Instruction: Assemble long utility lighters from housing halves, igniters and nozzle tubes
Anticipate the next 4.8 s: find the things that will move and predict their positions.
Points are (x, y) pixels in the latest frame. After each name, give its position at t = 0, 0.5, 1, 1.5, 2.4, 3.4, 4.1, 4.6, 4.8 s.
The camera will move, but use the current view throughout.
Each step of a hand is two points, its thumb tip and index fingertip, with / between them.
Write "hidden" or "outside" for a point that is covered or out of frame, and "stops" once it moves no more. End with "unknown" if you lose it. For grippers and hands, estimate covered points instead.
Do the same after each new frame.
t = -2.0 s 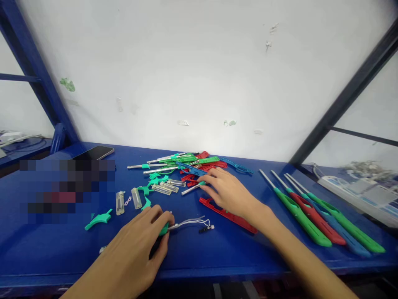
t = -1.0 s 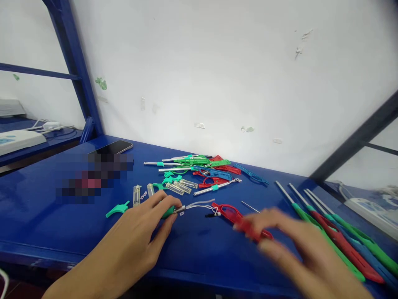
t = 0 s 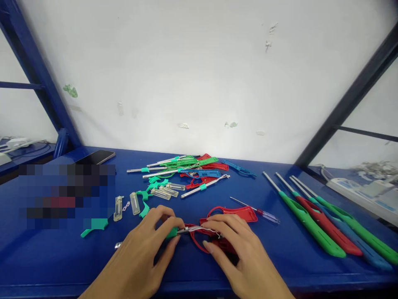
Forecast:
metal nozzle tube with green collar and wires: (172, 233) (173, 239) (170, 238) stops
red lighter housing half: (219, 240) (215, 246) (214, 248) (215, 249) (220, 251) (219, 248) stops
left hand: (174, 229)/(186, 224) (176, 237)/(188, 232) (170, 235)/(185, 242) (177, 239)/(184, 249) (179, 237)/(182, 245) (177, 239)/(181, 247) (177, 236)/(182, 247) (180, 234)/(184, 245) (180, 234)/(186, 243)
right hand: (209, 238)/(201, 228) (212, 239)/(200, 232) (216, 240)/(198, 235) (212, 239)/(199, 229) (222, 238)/(221, 244) (224, 240)/(221, 243) (225, 234)/(226, 241) (222, 237)/(223, 246) (218, 245)/(221, 252)

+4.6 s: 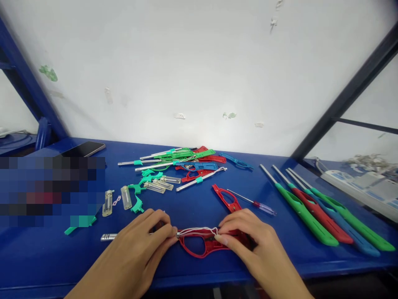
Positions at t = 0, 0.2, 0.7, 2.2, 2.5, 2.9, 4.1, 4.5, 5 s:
metal nozzle tube with green collar and wires: (160, 234) (161, 234) (160, 235) (160, 235) (159, 235) (158, 236) (160, 243) (163, 238) (162, 240)
red lighter housing half: (215, 243) (214, 242) (214, 242) (215, 248) (213, 247) (214, 247) (216, 252) stops
left hand: (173, 230)/(178, 241) (173, 231)/(180, 239) (174, 234)/(179, 240) (174, 231)/(182, 231) (171, 230)/(179, 237) (170, 233)/(176, 241) (178, 236)/(185, 245) (172, 235)/(186, 241) (172, 236)/(186, 238)
right hand: (218, 232)/(219, 240) (214, 240)/(217, 247) (214, 238)/(218, 243) (221, 244)/(213, 241) (217, 252)/(212, 243) (215, 255)/(210, 243) (213, 260)/(208, 249) (212, 261)/(209, 252) (218, 241)/(209, 245)

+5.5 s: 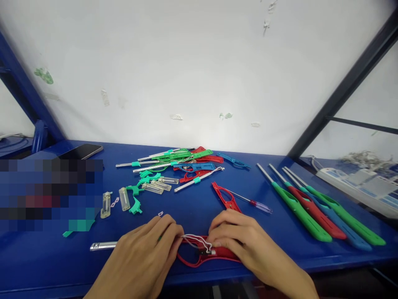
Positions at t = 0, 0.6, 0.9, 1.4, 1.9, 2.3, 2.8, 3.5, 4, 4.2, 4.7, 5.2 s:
left hand: (171, 235)/(183, 238) (173, 236)/(183, 238) (174, 235)/(184, 238) (176, 234)/(182, 241) (177, 245)/(185, 235) (168, 233)/(178, 242) (162, 230)/(174, 245) (162, 233)/(172, 248) (163, 234)/(172, 249) (164, 235)/(170, 250) (165, 237)/(169, 252) (170, 238)/(179, 224)
right hand: (214, 236)/(206, 250) (211, 238)/(206, 251) (213, 237)/(208, 253) (212, 234)/(212, 245) (212, 238)/(211, 246) (213, 237)/(211, 247) (213, 237)/(212, 248) stops

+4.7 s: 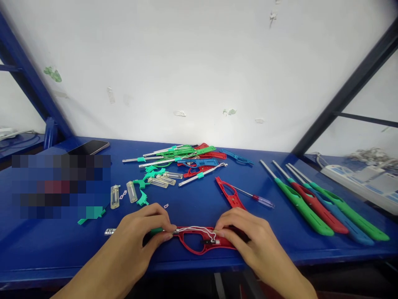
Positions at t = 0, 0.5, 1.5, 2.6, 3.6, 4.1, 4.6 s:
left hand: (170, 227)/(175, 240) (175, 227)/(184, 215) (179, 230)/(188, 237) (175, 229)/(192, 232) (174, 230)/(190, 234) (168, 231)/(191, 233) (169, 230)/(191, 231)
right hand: (219, 225)/(217, 236) (219, 226)/(218, 237) (211, 245)/(199, 232) (215, 241)/(200, 233) (216, 244)/(201, 239) stops

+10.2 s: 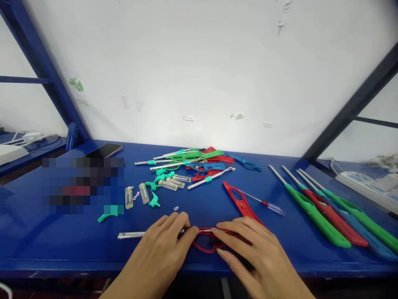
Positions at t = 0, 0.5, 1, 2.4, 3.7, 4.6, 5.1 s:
clear gas reservoir: (168, 185) (168, 185) (168, 187) (170, 188) (224, 194) (224, 193) (191, 214)
small white plastic link: (136, 195) (136, 195) (136, 195) (136, 195) (136, 195) (156, 202) (171, 208)
left hand: (176, 242)/(200, 231) (179, 211)/(189, 200) (111, 184)/(118, 176) (108, 205)/(115, 210) (126, 191)/(132, 194) (129, 196)/(133, 203) (165, 205)/(173, 211)
right hand: (225, 251)/(213, 236) (187, 183)/(177, 174) (160, 187)/(162, 179) (175, 193)/(177, 185) (225, 201)/(222, 198) (222, 199)/(221, 196) (187, 222)/(186, 219)

